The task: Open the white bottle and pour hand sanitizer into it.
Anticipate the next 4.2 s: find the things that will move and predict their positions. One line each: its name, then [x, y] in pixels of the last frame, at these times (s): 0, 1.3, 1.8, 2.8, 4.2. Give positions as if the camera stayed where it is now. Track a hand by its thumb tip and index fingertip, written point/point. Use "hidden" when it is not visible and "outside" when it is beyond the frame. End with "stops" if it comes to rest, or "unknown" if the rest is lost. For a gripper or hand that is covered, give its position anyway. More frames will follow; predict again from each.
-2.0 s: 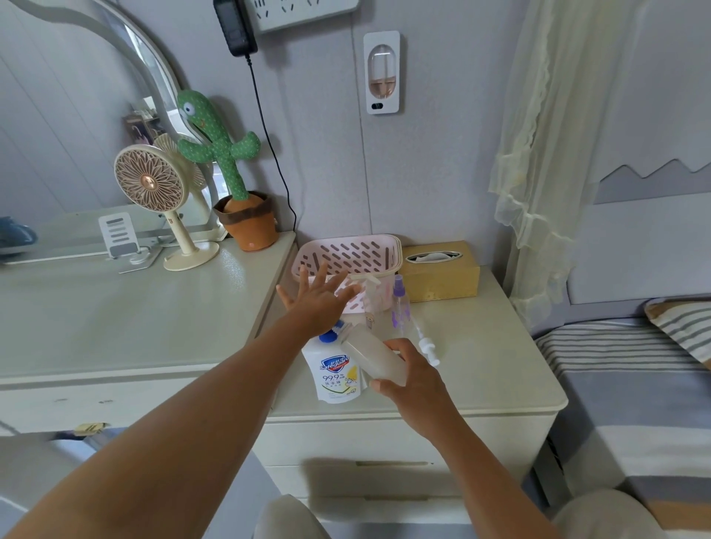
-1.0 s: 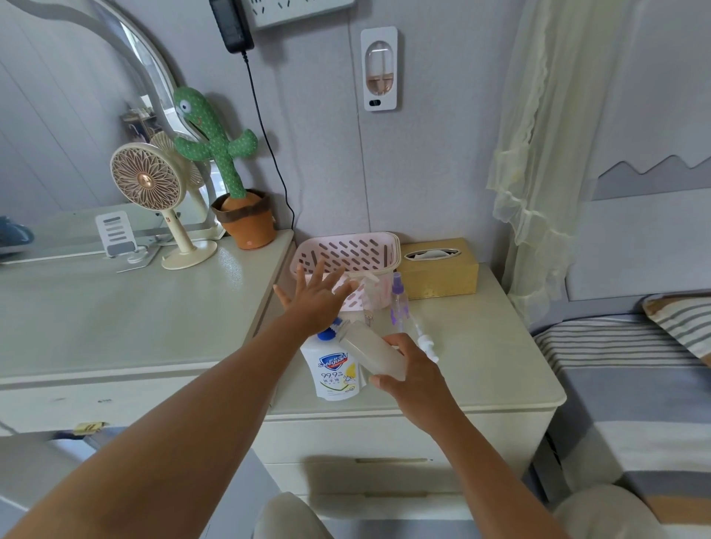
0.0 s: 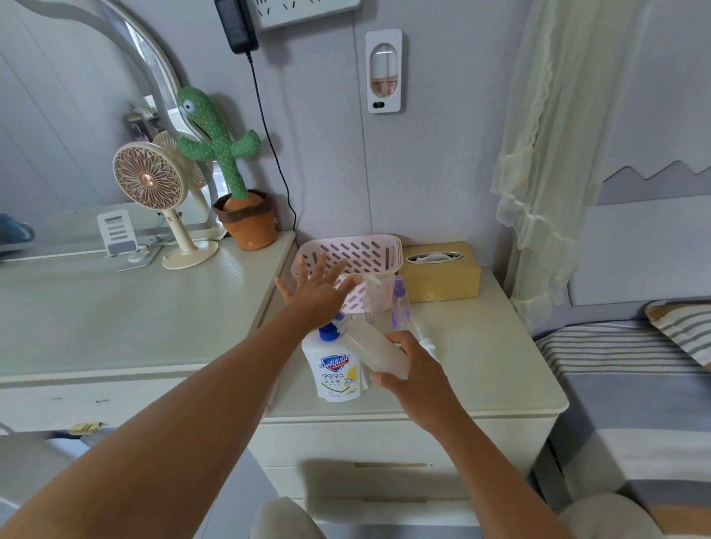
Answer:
left hand: [355, 276]/[345, 258] [352, 289]/[349, 266] [350, 292]/[351, 267] [354, 278]/[344, 261] [356, 271]/[340, 258]

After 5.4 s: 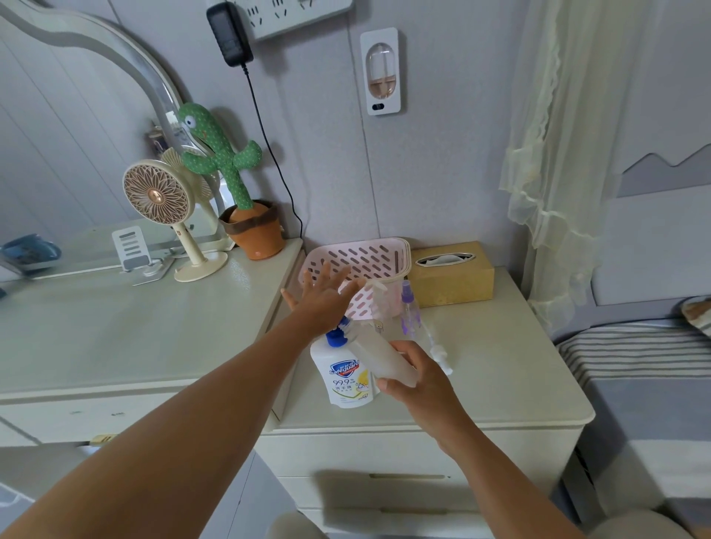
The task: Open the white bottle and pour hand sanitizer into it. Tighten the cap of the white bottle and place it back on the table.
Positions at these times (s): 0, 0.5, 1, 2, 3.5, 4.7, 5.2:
small translucent white bottle: [381, 356] [383, 352] [382, 351] [386, 333] [429, 338] [406, 359] [407, 358]
white pump cap with tube: [439, 353] [439, 353] [439, 353] hidden hidden [444, 369] [452, 361]
Safeguard sanitizer bottle with blue pump: [342, 369] [343, 367] [344, 364] [343, 341] stops
left hand: [360, 280]/[348, 264] [357, 275]/[345, 259] [359, 277]/[349, 263] [352, 247]/[340, 240] [435, 318]/[417, 317] [415, 349]/[400, 329] [415, 351]/[401, 332]
right hand: [378, 377]/[385, 345] [379, 372]/[386, 341] [378, 372]/[384, 341] [382, 353]/[393, 323] [418, 371]/[437, 328] [454, 365]/[435, 359] [455, 356]/[445, 355]

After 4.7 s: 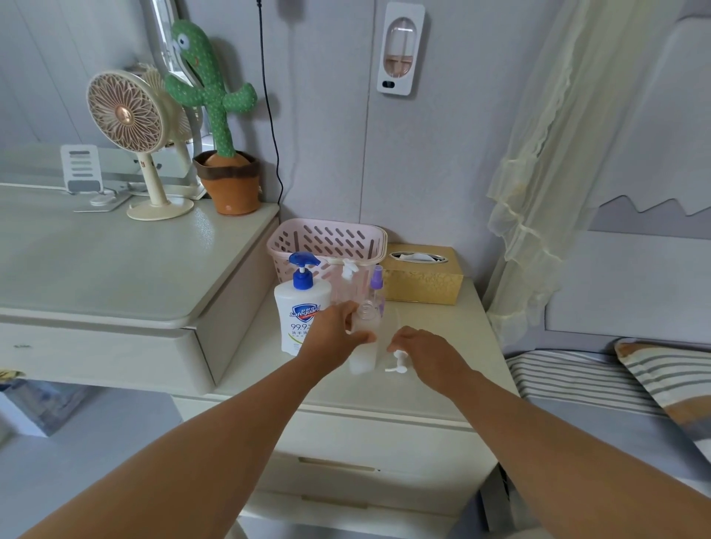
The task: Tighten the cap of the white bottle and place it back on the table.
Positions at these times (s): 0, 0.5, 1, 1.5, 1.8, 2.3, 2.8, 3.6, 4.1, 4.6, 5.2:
small translucent white bottle: [364, 342] [365, 341] [366, 341] [365, 343] [368, 345] [378, 347] stops
white pump cap with tube: [399, 360] [409, 350] [432, 262] [429, 251] [410, 259] [389, 287] [383, 303] stops
left hand: [376, 334]/[364, 312] [376, 335]/[364, 315] [377, 337]/[367, 320] [376, 340]/[365, 323] [381, 340]/[369, 320] [391, 344]/[382, 320] [390, 342]/[379, 320] [391, 343]/[381, 321] [392, 344]/[383, 321] [394, 344]/[384, 321] [394, 341]/[381, 315]
right hand: [409, 358]/[391, 350] [413, 347]/[404, 344] [437, 260]/[431, 252] [431, 245]/[425, 238] [409, 254]/[405, 245] [387, 286]/[382, 283] [382, 304]/[377, 294] [380, 316]/[383, 315] [379, 313]/[377, 306] [382, 311]/[384, 308] [370, 313]/[397, 311]

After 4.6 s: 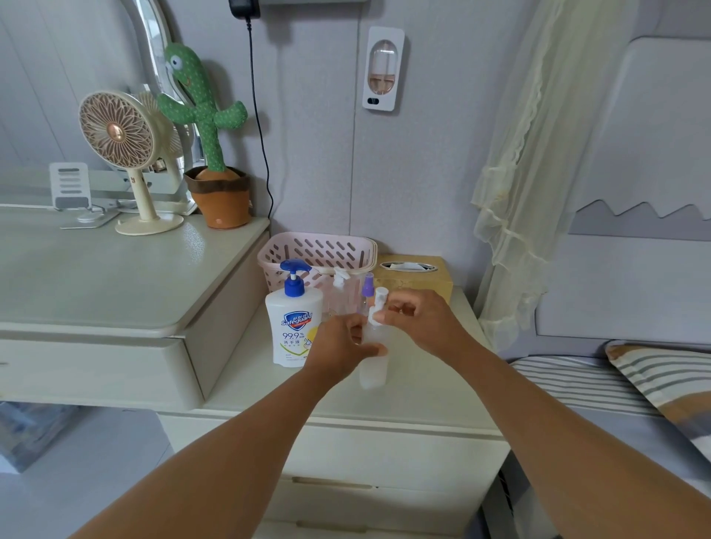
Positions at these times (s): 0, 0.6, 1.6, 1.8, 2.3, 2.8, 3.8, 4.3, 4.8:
small translucent white bottle: [374, 356] [373, 355] [376, 357] [378, 357] [379, 357] [384, 356] [386, 354] [388, 344] [405, 314]
white pump cap with tube: [378, 310] [377, 307] [380, 308] [381, 309] [381, 306] [387, 310] [390, 307] [391, 302] [408, 276]
left hand: [387, 348]/[376, 326] [387, 345]/[372, 321] [391, 356]/[385, 322] [389, 359]/[396, 322] [388, 351]/[392, 329] [397, 352]/[395, 315] [395, 349]/[384, 332] [395, 340]/[388, 324] [407, 308]/[401, 294]
right hand: [373, 314]/[375, 311] [361, 316]/[389, 314] [371, 319]/[382, 312] [372, 319]/[381, 311] [370, 318]/[386, 313] [382, 321]/[384, 315] [376, 315]/[395, 318] [412, 300]/[413, 294] [430, 343]/[425, 340]

